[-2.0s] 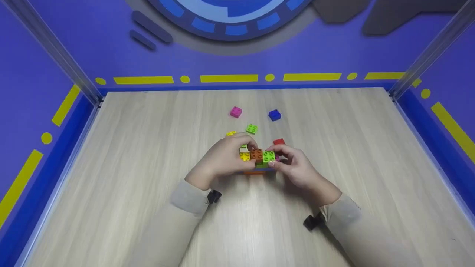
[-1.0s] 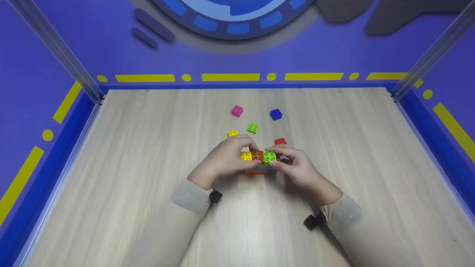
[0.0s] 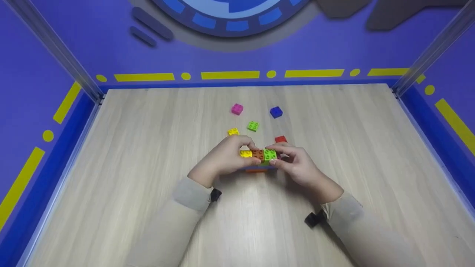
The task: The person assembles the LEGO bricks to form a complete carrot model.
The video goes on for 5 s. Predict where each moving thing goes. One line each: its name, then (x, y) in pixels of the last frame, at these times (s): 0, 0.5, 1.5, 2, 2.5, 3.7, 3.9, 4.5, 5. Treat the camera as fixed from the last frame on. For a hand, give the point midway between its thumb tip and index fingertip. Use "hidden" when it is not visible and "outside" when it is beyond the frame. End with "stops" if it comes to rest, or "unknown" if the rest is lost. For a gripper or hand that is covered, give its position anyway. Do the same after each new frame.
pink square brick: (237, 109) (237, 109) (237, 109) (237, 109) (237, 109) (228, 109) (226, 112) (236, 122) (241, 132)
left hand: (262, 160) (262, 160) (242, 131) (239, 113) (240, 109) (233, 113) (232, 116) (243, 124) (250, 136)

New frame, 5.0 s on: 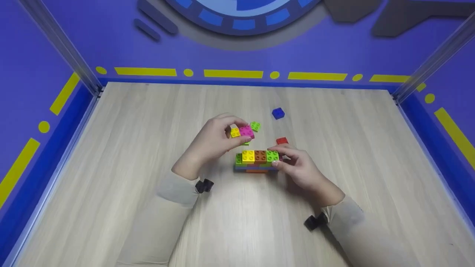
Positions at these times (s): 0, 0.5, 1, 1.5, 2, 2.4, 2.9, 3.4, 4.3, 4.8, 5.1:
pink square brick: (246, 132) (251, 144) (253, 150) stops
left hand: (253, 136) (257, 146) (259, 153) (261, 156) stops
right hand: (272, 159) (272, 160) (272, 160) (272, 160) (272, 160) (272, 160) (272, 159) (280, 147) (287, 117) (284, 111) (282, 116)

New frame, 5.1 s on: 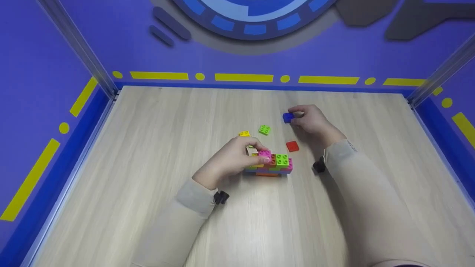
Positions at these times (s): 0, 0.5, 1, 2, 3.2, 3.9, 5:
blue square brick: (288, 117) (288, 118) (288, 120) (287, 137) (278, 156) stops
right hand: (292, 119) (292, 120) (292, 122) (292, 140) (282, 159) stops

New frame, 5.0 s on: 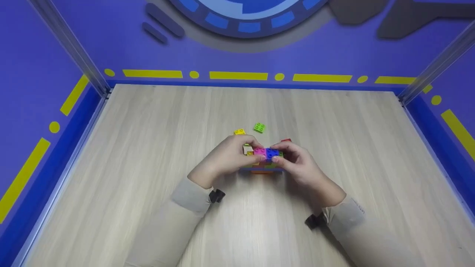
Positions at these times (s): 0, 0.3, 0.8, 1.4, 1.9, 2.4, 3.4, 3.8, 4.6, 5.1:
flat red brick: hidden hidden hidden (232, 149) (233, 146) (234, 149) (240, 141) (247, 146) (252, 151) (253, 151)
left hand: (266, 158) (265, 160) (262, 161) (243, 143) (236, 149) (237, 151) (246, 147) (254, 152) (258, 157) (259, 157)

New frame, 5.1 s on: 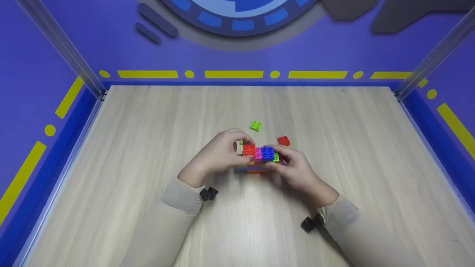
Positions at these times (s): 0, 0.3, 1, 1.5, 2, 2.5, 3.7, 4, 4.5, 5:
right hand: (267, 159) (267, 159) (266, 159) (267, 159) (268, 158) (291, 137) (288, 146) (287, 145) (284, 144) (278, 151)

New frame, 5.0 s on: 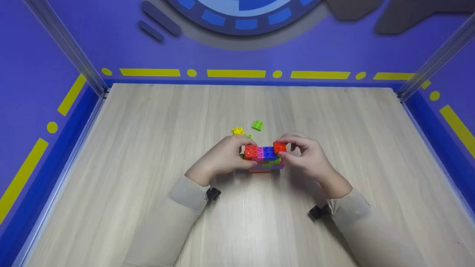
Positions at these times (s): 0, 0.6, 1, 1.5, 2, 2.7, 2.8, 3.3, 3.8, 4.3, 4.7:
flat yellow brick: (238, 131) (238, 131) (238, 131) (238, 131) (238, 131) (238, 131) (238, 131) (238, 131) (237, 129) (241, 122) (250, 126)
left hand: (260, 161) (260, 160) (260, 160) (260, 161) (262, 147) (240, 126) (240, 128) (240, 135) (240, 133) (242, 128) (251, 130)
right hand: (280, 151) (276, 155) (275, 155) (272, 159) (269, 164) stops

